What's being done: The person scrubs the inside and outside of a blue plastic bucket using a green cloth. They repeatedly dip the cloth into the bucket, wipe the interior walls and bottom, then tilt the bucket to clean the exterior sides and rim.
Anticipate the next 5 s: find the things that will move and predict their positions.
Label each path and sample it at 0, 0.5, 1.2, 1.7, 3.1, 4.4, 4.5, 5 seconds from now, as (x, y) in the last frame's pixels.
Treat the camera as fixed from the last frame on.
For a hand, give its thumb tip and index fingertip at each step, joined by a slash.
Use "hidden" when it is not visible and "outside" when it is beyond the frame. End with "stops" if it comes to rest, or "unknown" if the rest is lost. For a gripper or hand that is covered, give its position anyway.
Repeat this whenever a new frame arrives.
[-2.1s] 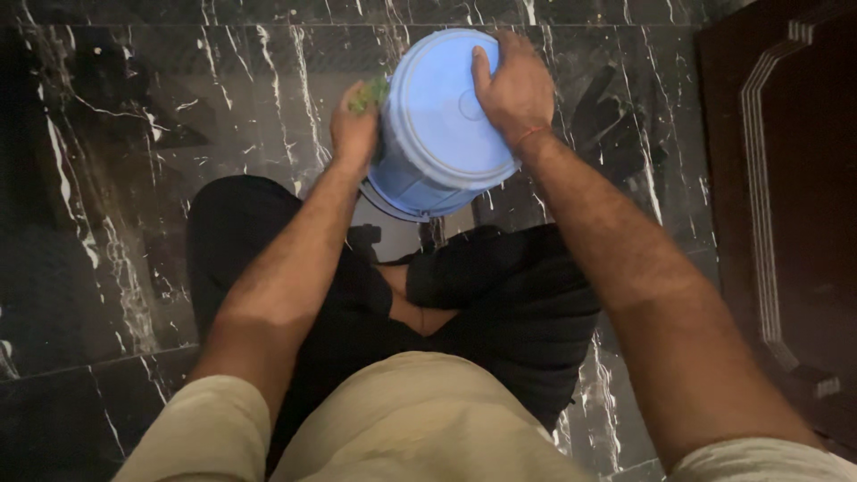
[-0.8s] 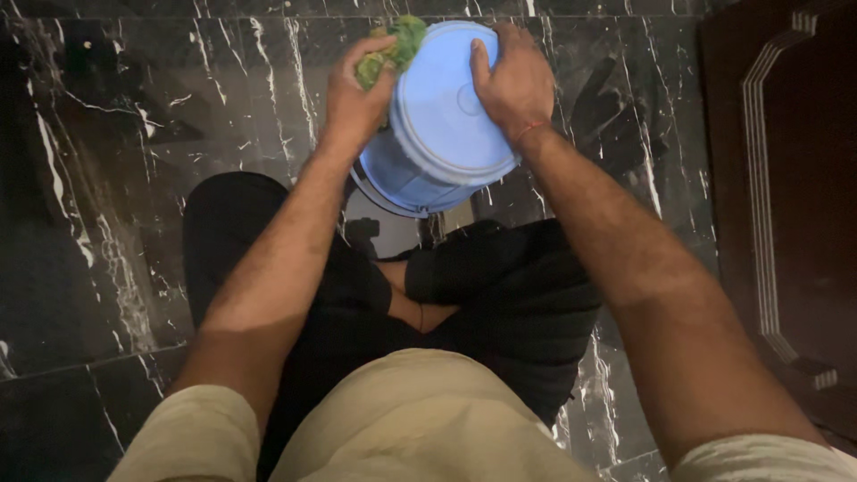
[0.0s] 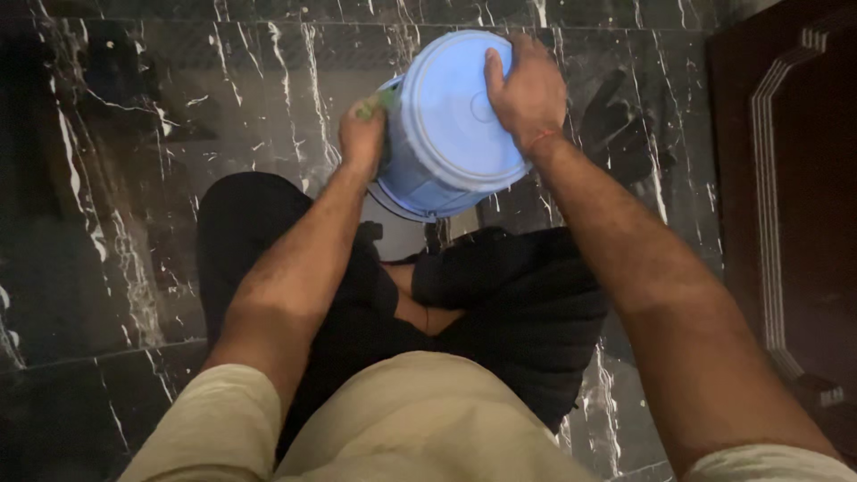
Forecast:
green cloth: (376, 104) (372, 113) (377, 79) (380, 75) (367, 115) (384, 94) (366, 132) (374, 134)
left hand: (383, 106)/(382, 95) (382, 110)/(377, 110) (382, 84)/(372, 68) (384, 81)/(375, 65) (374, 115)/(366, 107) (387, 105)/(380, 90) (381, 127)/(382, 135) (384, 124)/(381, 130)
right hand: (493, 56)/(514, 38) (493, 52)/(516, 36) (510, 69)/(518, 62) (467, 96)/(468, 53) (491, 73)/(514, 44) (497, 80)/(521, 52) stops

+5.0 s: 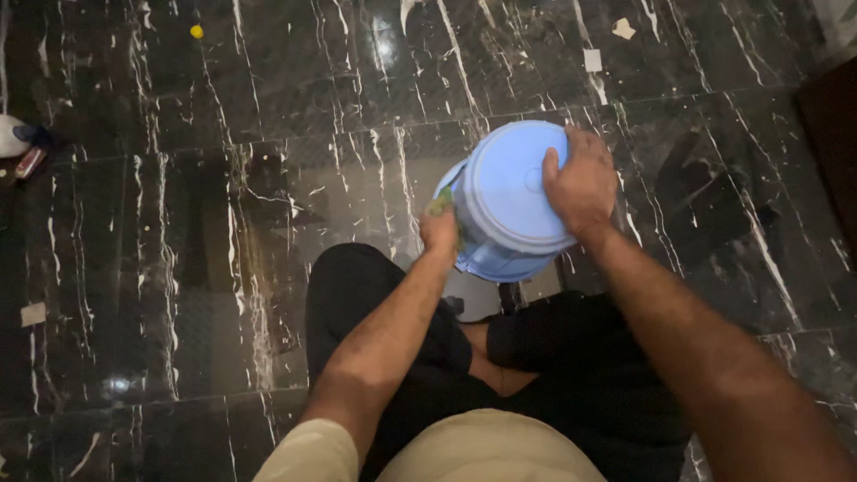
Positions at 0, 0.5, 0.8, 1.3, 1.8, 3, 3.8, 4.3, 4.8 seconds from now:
green cloth: (442, 204) (441, 208) (453, 168) (441, 197) (439, 203) (455, 165) (442, 184) (443, 185) (447, 175)
left hand: (451, 194)/(449, 199) (448, 198)/(446, 205) (456, 181)/(447, 166) (451, 198)/(443, 191) (449, 205)/(439, 206) (459, 181)/(449, 164) (451, 179)/(446, 172) stops

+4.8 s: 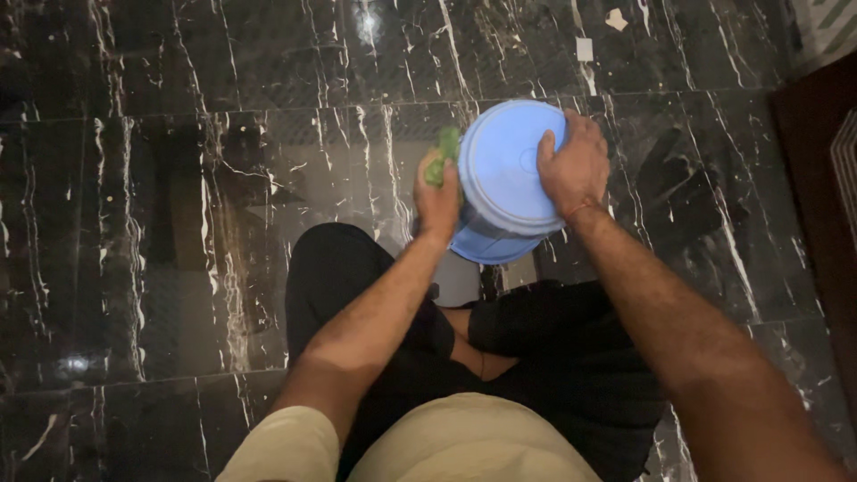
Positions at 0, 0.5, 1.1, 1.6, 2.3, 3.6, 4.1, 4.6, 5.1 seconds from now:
green cloth: (442, 155) (444, 149) (443, 152) (445, 151) (433, 197) (432, 183) (437, 177) (441, 160) (456, 139)
left hand: (448, 165)/(440, 155) (449, 165)/(441, 151) (448, 165)/(438, 152) (453, 166)/(445, 150) (440, 187)/(439, 195) (444, 180)/(442, 183) (446, 178)/(440, 178) (447, 167)/(442, 153) (457, 161)/(450, 140)

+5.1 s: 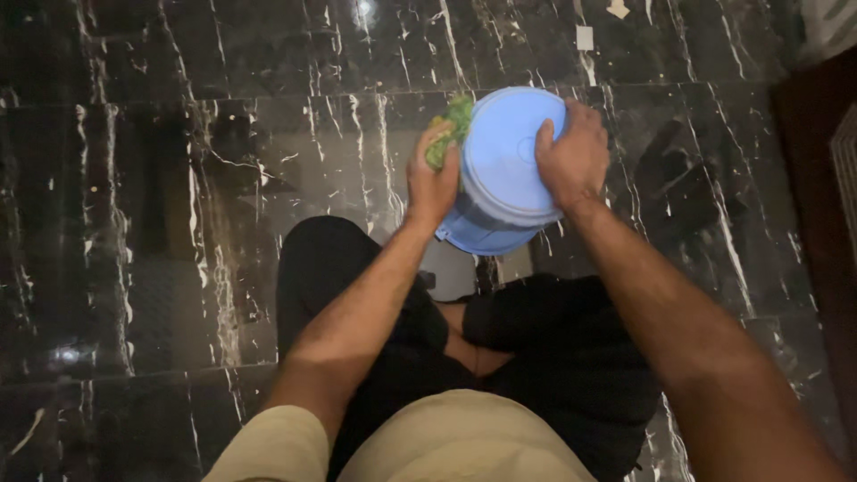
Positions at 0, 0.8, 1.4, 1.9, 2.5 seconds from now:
blue plastic bucket: (503, 170) (504, 169) (510, 170) (517, 180) (500, 173)
green cloth: (449, 130) (448, 134) (452, 153) (465, 139) (428, 167)
left hand: (450, 153)/(442, 130) (454, 146)/(445, 124) (463, 164)/(444, 144) (469, 150)/(456, 129) (437, 163)/(426, 162)
right hand: (547, 123)/(570, 97) (547, 122)/(570, 96) (561, 123)/(591, 102) (543, 155)/(552, 113) (530, 138)/(554, 108)

